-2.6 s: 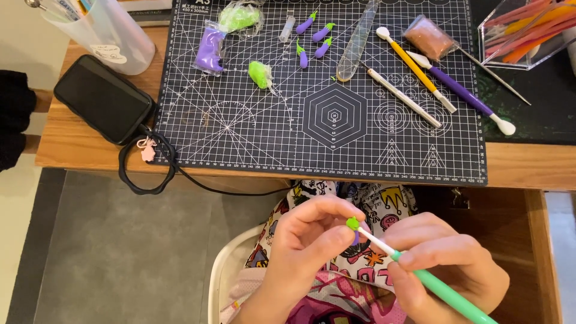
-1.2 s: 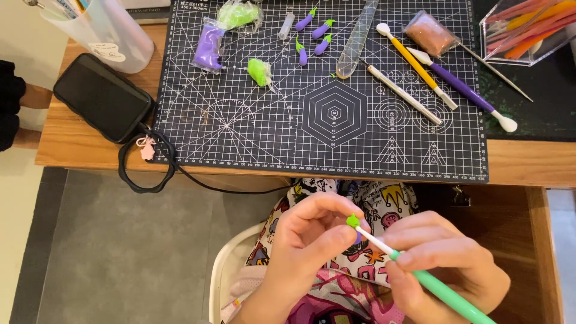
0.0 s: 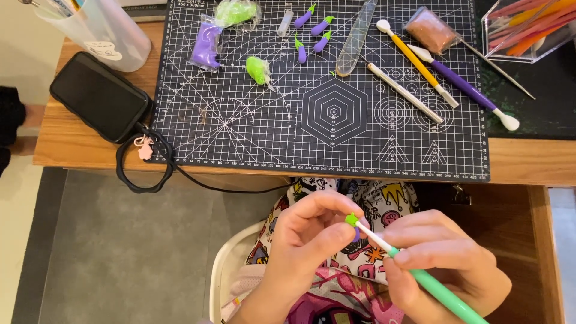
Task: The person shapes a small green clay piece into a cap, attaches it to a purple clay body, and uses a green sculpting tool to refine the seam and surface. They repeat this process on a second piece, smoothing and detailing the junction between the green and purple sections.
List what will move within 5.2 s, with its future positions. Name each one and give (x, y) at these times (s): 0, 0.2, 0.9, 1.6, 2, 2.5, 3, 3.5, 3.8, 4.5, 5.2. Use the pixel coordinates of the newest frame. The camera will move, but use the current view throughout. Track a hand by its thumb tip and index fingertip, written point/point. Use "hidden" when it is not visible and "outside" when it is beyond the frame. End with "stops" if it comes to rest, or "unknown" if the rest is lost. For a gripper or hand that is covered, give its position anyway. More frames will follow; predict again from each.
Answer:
left hand: (351, 227)/(357, 215) (351, 227)/(358, 213) (347, 224)/(353, 212) (348, 224)/(353, 213) (348, 225)/(356, 213) (353, 231)/(357, 217) (349, 228)/(354, 216) (347, 227)/(356, 214) (348, 226)/(358, 215) (353, 231)/(357, 217) (369, 249)/(359, 222)
right hand: (386, 254)/(401, 259) (383, 253)/(399, 256) (377, 256)/(396, 259) (379, 259)/(395, 260) (384, 259)/(399, 260) (382, 264)/(398, 265) (376, 263)/(392, 265) (386, 259)/(401, 263) (377, 264)/(396, 264) (391, 264)/(407, 267) (395, 268)/(408, 266)

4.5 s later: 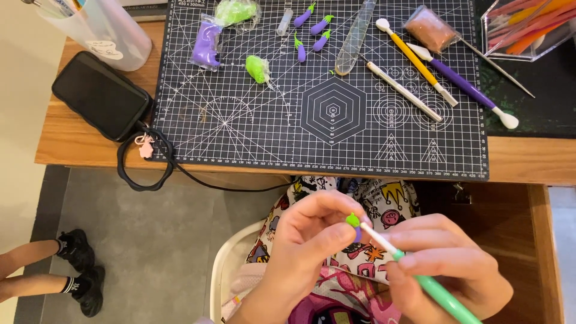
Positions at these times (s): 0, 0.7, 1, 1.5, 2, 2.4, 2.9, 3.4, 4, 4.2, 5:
purple clay eggplant with green cap: (355, 227) (359, 231) (359, 231) (357, 230) (357, 227) (353, 228) (352, 226) (351, 225) (348, 225) (349, 226) (345, 186)
green sculpting tool with white tips: (424, 280) (429, 280) (429, 279) (428, 277) (426, 278) (430, 277) (426, 275) (421, 277) (419, 276) (420, 276) (405, 251)
left hand: (352, 229)/(356, 215) (369, 246)/(359, 220) (367, 244)/(361, 218) (362, 240)/(360, 218) (357, 232)/(363, 218) (350, 225)/(367, 215) (348, 221)/(369, 212) (349, 220)/(368, 212) (345, 219)/(366, 213) (345, 219)/(367, 214) (336, 182)/(344, 176)
right hand: (390, 261)/(406, 264) (394, 265)/(407, 263) (389, 264)/(404, 263) (392, 261)/(406, 259) (388, 262)/(401, 260) (397, 259)/(406, 257) (390, 261)/(400, 256) (383, 259)/(392, 257) (382, 258)/(393, 255) (383, 256)/(394, 253) (356, 210)/(380, 210)

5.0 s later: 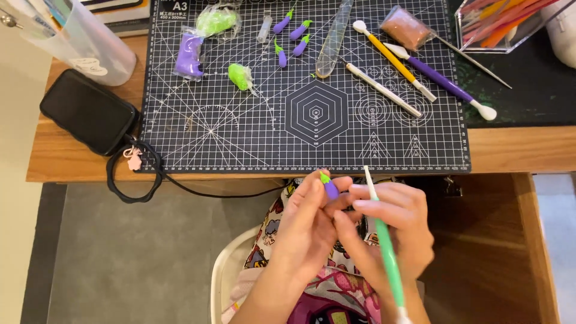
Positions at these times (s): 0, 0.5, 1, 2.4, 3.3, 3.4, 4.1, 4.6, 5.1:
purple clay eggplant with green cap: (329, 187) (344, 199) (344, 214) (348, 226) stops
green sculpting tool with white tips: (386, 248) (392, 247) (426, 254) (416, 272) (419, 272) (417, 274) (426, 271) (420, 273) (419, 271)
left hand: (320, 183)/(328, 177) (332, 201)/(340, 189) (338, 216)/(348, 209) (346, 226)/(352, 220) (354, 237)/(345, 224) (356, 239)/(347, 225) (354, 238)/(352, 214) (358, 241)/(352, 218) (353, 238)/(351, 218)
right hand: (339, 210)/(360, 208) (347, 207)/(371, 214) (396, 221)/(393, 218) (409, 259)/(379, 260) (416, 263)/(383, 263) (412, 262)/(380, 267) (422, 260)/(387, 262) (419, 265)/(383, 266) (413, 262)/(380, 264)

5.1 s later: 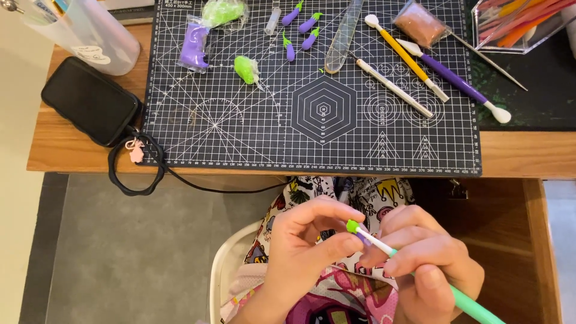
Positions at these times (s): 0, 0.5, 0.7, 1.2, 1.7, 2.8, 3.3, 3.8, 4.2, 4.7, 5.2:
purple clay eggplant with green cap: (358, 231) (356, 229) (349, 224) (363, 224) (348, 220) (272, 108) (287, 93) (295, 96) stops
green sculpting tool with white tips: (429, 277) (436, 275) (412, 259) (414, 258) (435, 265) (347, 75) stops
tiny green clay scrap: (321, 70) (321, 70) (321, 70) (321, 70) (321, 70) (321, 70) (322, 88) (322, 110) (323, 133) (317, 100) (312, 71)
left hand: (361, 240)/(359, 219) (360, 237)/(358, 216) (353, 231)/(344, 215) (343, 230)/(359, 208) (351, 226)/(344, 217) (278, 113)/(276, 102) (290, 98)/(285, 75) (306, 96)/(304, 87) (315, 122)/(313, 117) (277, 117)/(291, 123) (276, 116)/(287, 121)
right hand: (425, 268)/(389, 268) (433, 272)/(400, 266) (350, 255)/(394, 237) (368, 235)/(403, 235) (433, 246)/(411, 236) (390, 84)/(375, 59) (315, 65)/(325, 61) (320, 99)/(314, 104) (326, 130)/(318, 129) (324, 103)/(325, 108) (309, 89)/(317, 82)

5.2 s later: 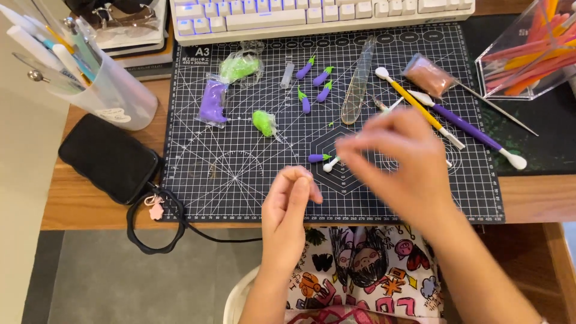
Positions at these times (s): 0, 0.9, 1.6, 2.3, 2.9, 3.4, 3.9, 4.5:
purple clay eggplant with green cap: (319, 157) (319, 157) (322, 161) (368, 211) (360, 187) (393, 227) (438, 284) (447, 289)
left hand: (305, 181)/(315, 184) (340, 205)/(346, 208) (321, 167)/(320, 153) (375, 224)/(371, 199) (369, 201)/(358, 176) (412, 250)/(386, 212) (460, 313)/(426, 266) (466, 314)/(435, 268)
right hand: (336, 153)/(344, 147) (348, 213)/(348, 204) (382, 186)/(383, 194) (403, 200)/(405, 217) (422, 164)/(412, 178) (404, 215)/(411, 216) (467, 273)/(442, 264) (470, 285)/(453, 272)

